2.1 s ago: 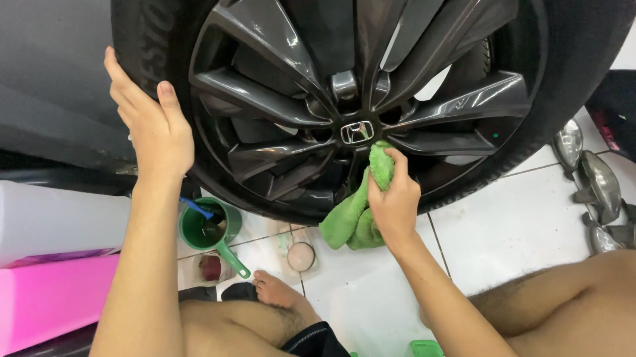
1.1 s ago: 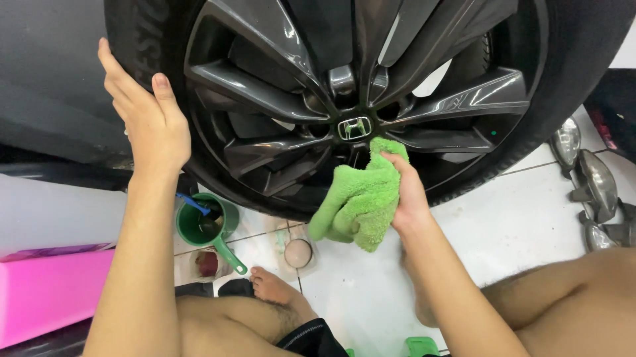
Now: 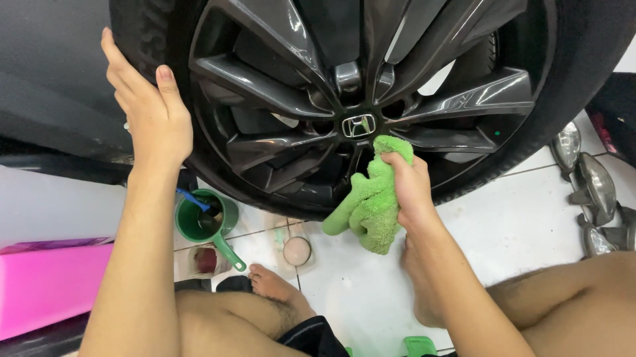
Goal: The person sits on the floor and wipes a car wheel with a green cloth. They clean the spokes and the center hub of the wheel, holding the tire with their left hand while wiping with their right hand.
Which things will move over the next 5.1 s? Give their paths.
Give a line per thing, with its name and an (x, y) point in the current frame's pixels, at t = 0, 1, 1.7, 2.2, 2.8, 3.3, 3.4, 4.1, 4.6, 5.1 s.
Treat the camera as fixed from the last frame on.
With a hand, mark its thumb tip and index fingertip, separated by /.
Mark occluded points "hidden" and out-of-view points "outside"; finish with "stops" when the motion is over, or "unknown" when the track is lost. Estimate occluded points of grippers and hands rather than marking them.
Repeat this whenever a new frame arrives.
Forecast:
green microfiber cloth: (374, 198) (332, 207) (344, 211) (343, 207) (339, 198) (337, 202) (338, 205) (342, 211) (339, 204) (349, 203)
right hand: (383, 156)/(387, 163) (334, 167)/(340, 181) (341, 183)/(347, 150) (341, 171)/(343, 171) (334, 190)/(344, 151) (334, 185)/(346, 148) (334, 181)/(346, 149) (347, 181)/(335, 158) (336, 170)/(336, 171) (346, 182)/(344, 150)

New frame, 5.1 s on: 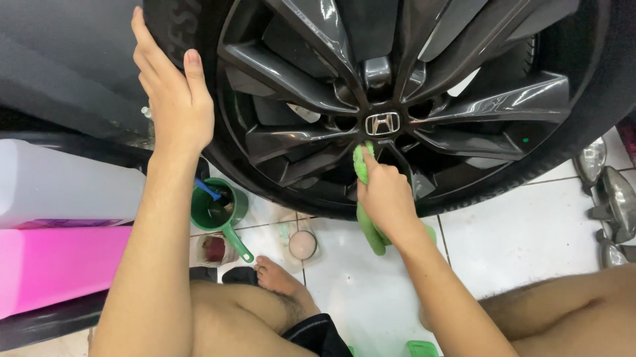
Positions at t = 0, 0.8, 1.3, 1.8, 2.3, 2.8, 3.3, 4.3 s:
green microfiber cloth: (366, 202) (363, 211) (373, 212) (381, 201) (385, 205) (387, 207) (386, 202) (390, 206)
right hand: (365, 181)/(364, 148) (366, 176)/(362, 148) (380, 187)/(376, 180) (397, 162)/(401, 142) (389, 168)/(396, 143) (401, 170)/(412, 167) (379, 176)/(403, 143) (387, 171)/(398, 142)

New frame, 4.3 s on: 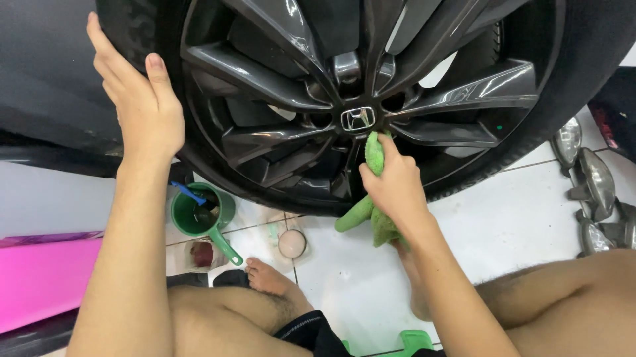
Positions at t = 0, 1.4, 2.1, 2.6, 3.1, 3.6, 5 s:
green microfiber cloth: (372, 200) (377, 191) (354, 189) (353, 193) (352, 185) (338, 185) (358, 184)
right hand: (367, 166)/(376, 136) (385, 154)/(383, 126) (375, 167)/(368, 131) (364, 171)/(373, 137) (368, 148)/(374, 114) (350, 174)/(338, 129) (380, 135)/(398, 105)

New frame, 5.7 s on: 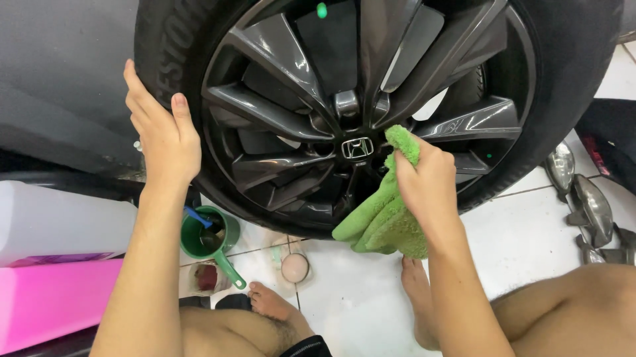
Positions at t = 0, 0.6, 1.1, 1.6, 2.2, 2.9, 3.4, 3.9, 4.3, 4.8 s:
green microfiber cloth: (384, 204) (382, 198) (375, 199) (345, 206) (343, 205) (340, 205) (336, 214) (331, 222) stops
left hand: (174, 94)/(128, 66) (173, 93)/(127, 66) (173, 95)/(127, 66) (173, 94)/(127, 65) (181, 104)/(121, 64) (192, 135)/(134, 90) (192, 99)/(133, 69) stops
right hand: (405, 157)/(411, 170) (417, 141)/(408, 143) (409, 144)/(418, 125) (347, 176)/(367, 141) (346, 170)/(350, 131) (348, 175)/(344, 137) (350, 198)/(337, 153) (325, 175)/(329, 152) (324, 177)/(326, 155) (332, 181)/(323, 151)

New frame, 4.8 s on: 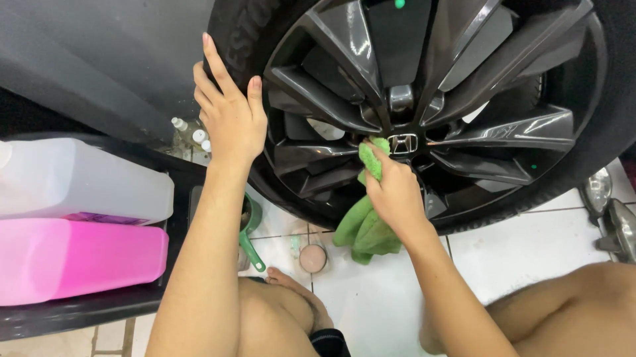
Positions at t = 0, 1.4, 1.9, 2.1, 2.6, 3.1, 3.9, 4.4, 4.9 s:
green microfiber cloth: (366, 210) (374, 217) (378, 216) (385, 220) (381, 220) (405, 219) (413, 244) (397, 240) (397, 247)
right hand: (373, 174)/(365, 143) (382, 203)/(360, 164) (383, 213)/(366, 168) (394, 212)/(383, 169) (377, 199)/(385, 164) (428, 210)/(414, 164) (423, 227)/(443, 191) (401, 238)/(427, 207) (407, 235)/(423, 211)

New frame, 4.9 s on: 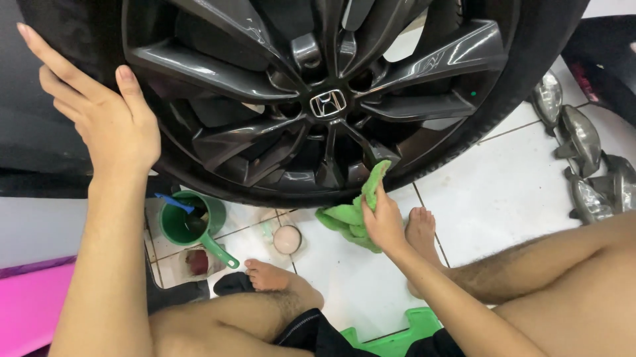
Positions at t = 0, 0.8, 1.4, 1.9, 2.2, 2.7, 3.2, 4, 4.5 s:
green microfiber cloth: (357, 212) (348, 213) (337, 212) (331, 213) (330, 204) (339, 214) (336, 216) (342, 217) (341, 220)
left hand: (116, 63)/(31, 46) (116, 65)/(31, 51) (117, 67)/(46, 52) (116, 67)/(40, 50) (115, 66)/(37, 48) (116, 65)/(32, 47) (116, 65)/(30, 47) (113, 67)/(26, 46) (112, 64)/(25, 45)
right hand: (364, 198)/(375, 168) (338, 209)/(348, 170) (345, 193)/(360, 163) (336, 190)/(335, 190) (334, 186)/(336, 181) (343, 198)/(348, 182) (339, 214)/(349, 185) (348, 203)/(343, 164) (343, 199)/(340, 191)

